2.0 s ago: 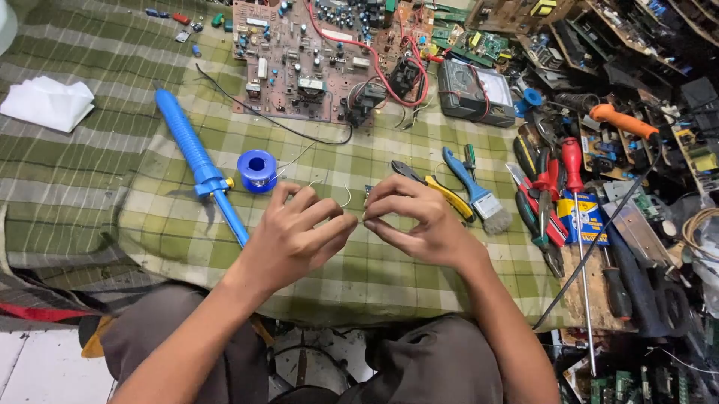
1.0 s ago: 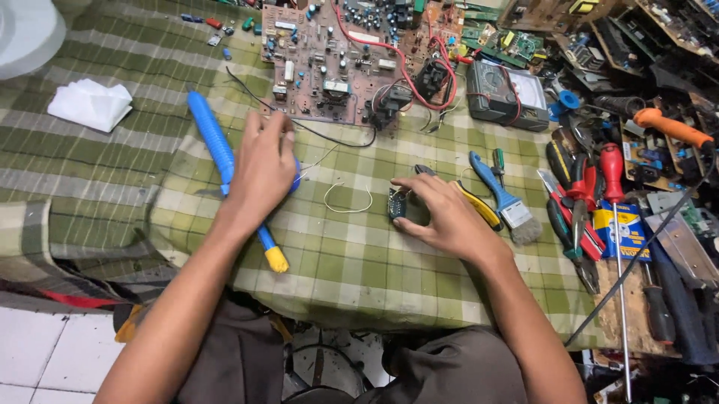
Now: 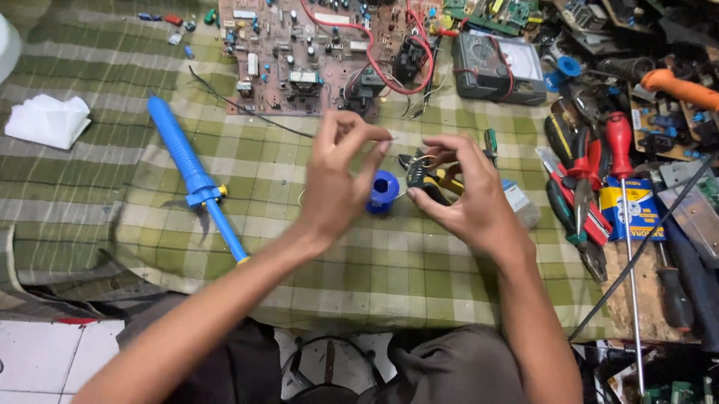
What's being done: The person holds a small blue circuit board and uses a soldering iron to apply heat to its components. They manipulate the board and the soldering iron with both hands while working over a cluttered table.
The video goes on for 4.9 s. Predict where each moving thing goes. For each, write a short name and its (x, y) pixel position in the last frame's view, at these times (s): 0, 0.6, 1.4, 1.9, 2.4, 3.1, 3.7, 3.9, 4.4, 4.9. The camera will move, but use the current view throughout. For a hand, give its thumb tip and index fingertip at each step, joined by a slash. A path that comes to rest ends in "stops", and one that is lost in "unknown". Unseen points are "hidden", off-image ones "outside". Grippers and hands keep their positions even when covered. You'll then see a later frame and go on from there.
small blue circuit board: (417, 174) (369, 184) (367, 181) (364, 184) (370, 185) (370, 185) (372, 186) stops
thin looped white wire: (301, 198) (301, 198) (301, 198) (301, 198) (301, 198) (333, 194) (293, 191) stops
left hand: (386, 143)/(387, 140) (331, 171)/(335, 170) (343, 196)/(350, 197) (345, 195)/(352, 201) (321, 185)/(317, 183) (322, 207)/(321, 202) (374, 204)/(377, 162) (378, 207)/(377, 165) (374, 204)/(381, 162) (374, 208)/(382, 161)
right hand: (415, 194)/(426, 138) (369, 201)/(367, 152) (368, 192)/(363, 194) (372, 194)/(370, 197) (431, 155)/(433, 152) (396, 210)/(400, 204) (390, 215)/(383, 207) (389, 210)/(386, 206) (385, 196)/(384, 190) (395, 200)/(389, 187)

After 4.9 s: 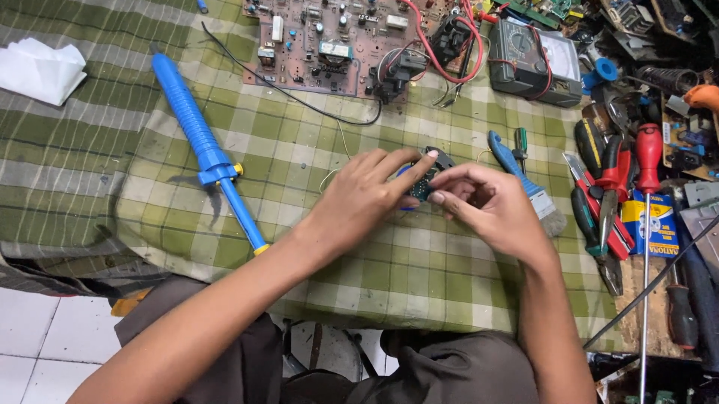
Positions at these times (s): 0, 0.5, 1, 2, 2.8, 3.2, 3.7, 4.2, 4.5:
thin looped white wire: (327, 177) (327, 177) (328, 178) (394, 191) (399, 190) (399, 189) (395, 190) (392, 186) (391, 184)
left hand: (413, 204)/(432, 156) (427, 209)/(418, 166) (406, 197)/(397, 201) (383, 196)/(391, 188) (389, 192)/(393, 187) (389, 195)/(395, 185) (392, 195)/(394, 186) (383, 193)/(386, 184) (379, 193)/(380, 184)
right hand: (439, 199)/(434, 184) (446, 206)/(434, 185) (444, 223)/(423, 207) (405, 203)/(412, 150) (416, 199)/(418, 152) (415, 196)/(420, 147) (424, 193)/(424, 156) (419, 199)/(426, 160) (559, 155)/(596, 113)

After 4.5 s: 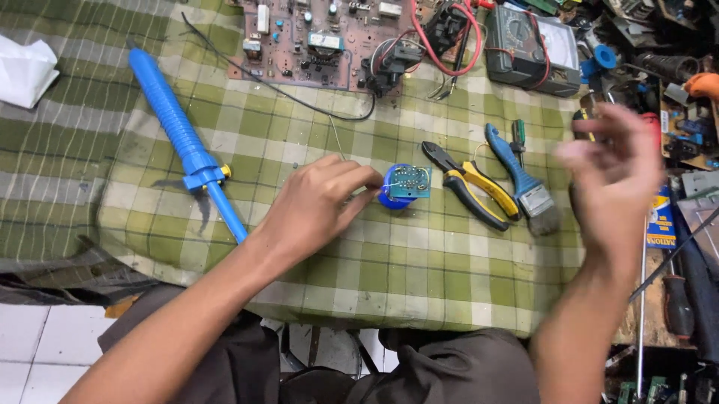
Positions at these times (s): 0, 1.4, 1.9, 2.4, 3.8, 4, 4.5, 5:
small blue circuit board: (410, 183) (397, 182) (394, 177) (391, 176) (387, 175) stops
orange-handled soldering iron: (701, 85) (641, 269) (456, 299) (441, 278) (438, 278) stops
thin looped white wire: (386, 186) (375, 195) (374, 190) (371, 188) hidden hidden hidden hidden
left hand: (374, 197)/(375, 188) (369, 206)/(367, 192) (367, 201)/(366, 189) (365, 194)/(361, 186) stops
right hand: (561, 154)/(599, 110) (673, 329)/(657, 292) (474, 361)/(488, 334) (459, 323)/(470, 318) (456, 323)/(467, 324) (454, 320)/(462, 317) (458, 325)/(468, 323) (453, 321)/(464, 319)

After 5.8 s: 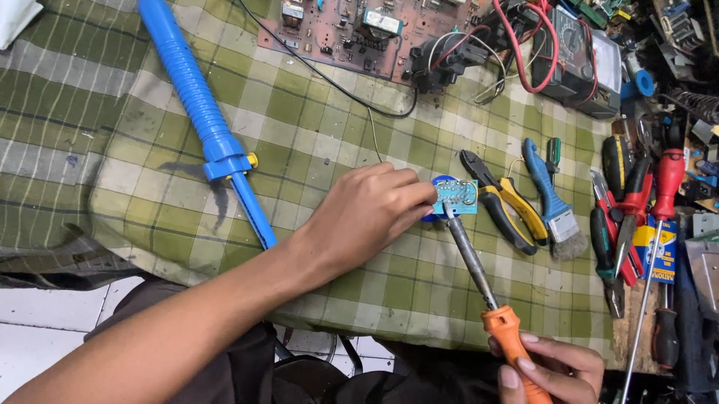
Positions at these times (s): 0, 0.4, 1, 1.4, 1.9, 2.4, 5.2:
orange-handled soldering iron: (497, 314) (499, 319) (504, 322) (511, 325) (497, 316) (496, 314) (571, 337)
right hand: (508, 362)/(520, 360) (511, 366)/(525, 365) (512, 365)/(527, 366) (513, 378)/(535, 350) (509, 364)/(523, 360) (507, 361)/(518, 359) outside/(665, 374)

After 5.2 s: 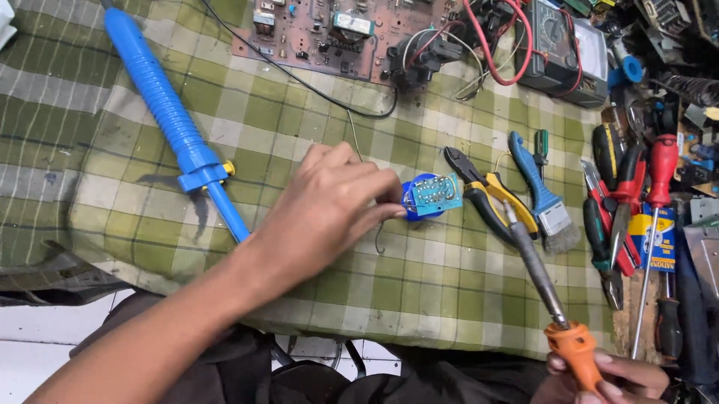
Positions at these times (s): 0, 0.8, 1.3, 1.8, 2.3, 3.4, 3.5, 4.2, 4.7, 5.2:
orange-handled soldering iron: (565, 331) (497, 315) (489, 311) (492, 311) stops
left hand: (402, 218)/(392, 203) (400, 207)/(392, 196) stops
right hand: (672, 403)/(661, 365) (518, 361)/(536, 357) (507, 359)/(526, 354) (511, 355)/(528, 356) (514, 359)/(527, 356) (509, 361)/(530, 357) (512, 360)/(527, 357) (513, 362)/(525, 353) (513, 358)/(528, 356) (514, 364)/(529, 361)

